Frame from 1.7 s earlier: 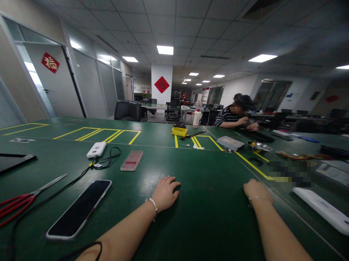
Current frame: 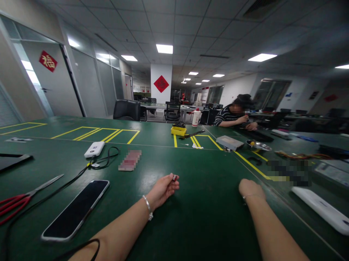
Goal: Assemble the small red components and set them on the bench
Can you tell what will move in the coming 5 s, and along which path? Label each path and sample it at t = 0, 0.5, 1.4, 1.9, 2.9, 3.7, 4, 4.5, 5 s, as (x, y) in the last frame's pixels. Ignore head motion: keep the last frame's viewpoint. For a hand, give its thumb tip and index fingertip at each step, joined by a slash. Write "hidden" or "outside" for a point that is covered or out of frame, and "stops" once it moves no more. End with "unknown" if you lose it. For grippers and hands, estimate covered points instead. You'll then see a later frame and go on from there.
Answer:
small clear and dark keyboard switch: (174, 178) (180, 183) hidden hidden hidden (182, 189) stops
left hand: (174, 175)/(178, 179) (180, 180)/(182, 183) (180, 180)/(181, 185) (181, 181)/(182, 187) (183, 186)/(183, 191) stops
right hand: (245, 187)/(241, 187) (201, 180)/(198, 178) (179, 188)/(175, 180) (179, 187)/(176, 176) (180, 189)/(184, 191) (179, 192)/(181, 187) (178, 192)/(180, 185) (178, 192)/(180, 188) (178, 192)/(181, 190)

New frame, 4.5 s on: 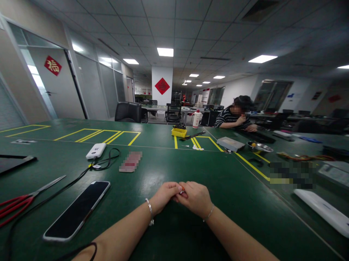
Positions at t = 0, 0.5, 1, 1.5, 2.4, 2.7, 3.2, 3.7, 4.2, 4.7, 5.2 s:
left hand: (183, 188)/(184, 195) (183, 188)/(183, 194) (181, 185)/(185, 191) (183, 191)/(186, 189) (182, 189)/(183, 190) (182, 187)/(182, 190) (181, 186)/(180, 190) (182, 187)/(181, 191) (181, 188)/(181, 191) (181, 184)/(181, 189) (180, 186)/(181, 188)
right hand: (177, 193)/(180, 189) (177, 193)/(181, 191) (177, 192)/(178, 179) (180, 193)/(177, 180) (179, 194)/(177, 181) (179, 192)/(177, 178) (179, 191)/(180, 184) (180, 192)/(183, 193) (180, 192)/(184, 194) (180, 190)/(184, 191) (176, 193)/(177, 186)

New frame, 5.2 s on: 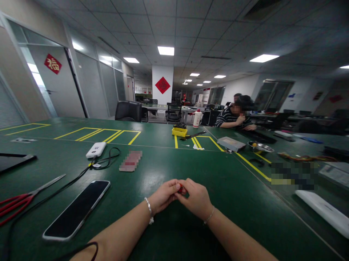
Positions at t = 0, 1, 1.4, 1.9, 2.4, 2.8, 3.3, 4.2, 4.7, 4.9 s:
small red keycap: (181, 188) (182, 187) (182, 186) (182, 186) (182, 186) (181, 186) (181, 188) (225, 172) (240, 182) (247, 186)
left hand: (180, 186)/(182, 188) (182, 186)/(181, 189) (181, 186)/(180, 190) (181, 186)/(180, 190) (181, 187)/(180, 190) (179, 183)/(183, 187) (180, 187)/(182, 188) (178, 189)/(181, 185) (177, 193)/(180, 186) (176, 193)/(179, 185)
right hand: (177, 193)/(177, 185) (177, 192)/(182, 191) (178, 192)/(181, 189) (177, 192)/(181, 190) (178, 193)/(182, 192) (178, 190)/(181, 188) (180, 191)/(178, 186) (221, 174)/(223, 174) (242, 183)/(248, 182) (221, 177)/(221, 172)

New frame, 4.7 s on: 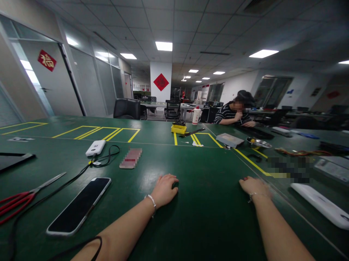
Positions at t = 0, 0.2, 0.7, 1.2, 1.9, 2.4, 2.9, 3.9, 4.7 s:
small clear and dark keyboard switch: hidden hidden (244, 181) hidden hidden hidden (181, 178) stops
small red keycap: (238, 176) (245, 181) (245, 181) (245, 181) (245, 181) (245, 181) (226, 178) (187, 173) (183, 176)
left hand: (177, 189)/(179, 182) (176, 188)/(179, 181) (176, 189)/(179, 181) (177, 189)/(179, 181) (179, 188)/(180, 180) (183, 188)/(184, 188) (180, 181)/(178, 180) stops
right hand: (240, 178)/(245, 177) (219, 172)/(219, 167) (205, 175)/(206, 169) (240, 176)/(243, 179) (217, 169)/(215, 173) (183, 184)/(182, 185) (236, 175)/(236, 167) (189, 174)/(186, 172) (185, 178)/(180, 174)

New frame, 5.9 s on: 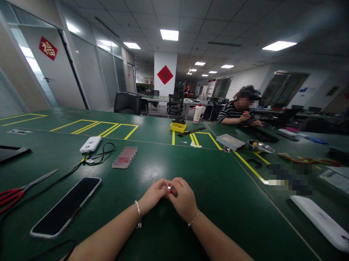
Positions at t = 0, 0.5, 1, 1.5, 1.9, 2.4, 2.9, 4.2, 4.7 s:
small clear and dark keyboard switch: (170, 188) (170, 189) (172, 192) (174, 195) (175, 197) (171, 193) (171, 194) hidden hidden
small red keycap: (170, 185) (172, 185) hidden hidden hidden (170, 190) (174, 194) (171, 193) (174, 196)
left hand: (172, 190)/(171, 189) (173, 190)/(172, 190) (172, 190)/(171, 191) (172, 194)/(172, 195) (173, 197)/(173, 198) (173, 194)/(173, 195) (172, 194)/(174, 195) (171, 189)/(176, 190) (173, 195)/(176, 194)
right hand: (170, 192)/(167, 185) (170, 192)/(169, 188) (169, 193)/(170, 190) (171, 196)/(173, 196) (172, 197)/(176, 198) (169, 197)/(171, 194) (170, 196)/(171, 193) (169, 196)/(171, 189) (171, 198)/(172, 195)

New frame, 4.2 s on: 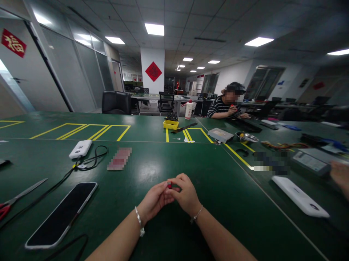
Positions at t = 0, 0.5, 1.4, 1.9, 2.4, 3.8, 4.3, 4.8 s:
small clear and dark keyboard switch: hidden hidden hidden (229, 179) hidden (167, 182) (170, 184) (172, 186)
small red keycap: (170, 186) (173, 188) (231, 179) (231, 180) (231, 180) (231, 180) (210, 175) (173, 182)
left hand: (169, 184)/(173, 184) (171, 188)/(174, 187) (166, 188)/(168, 182) (170, 189)/(170, 177) (172, 194)/(173, 182) (167, 183)/(169, 184) (169, 187)/(171, 185) (172, 191)/(174, 191)
right hand: (167, 190)/(169, 184) (169, 192)/(171, 188) (228, 177)/(232, 178) (175, 187)/(174, 176) (221, 174)/(228, 173) (209, 173)/(211, 165) (210, 177)/(208, 176) (175, 185)/(174, 183)

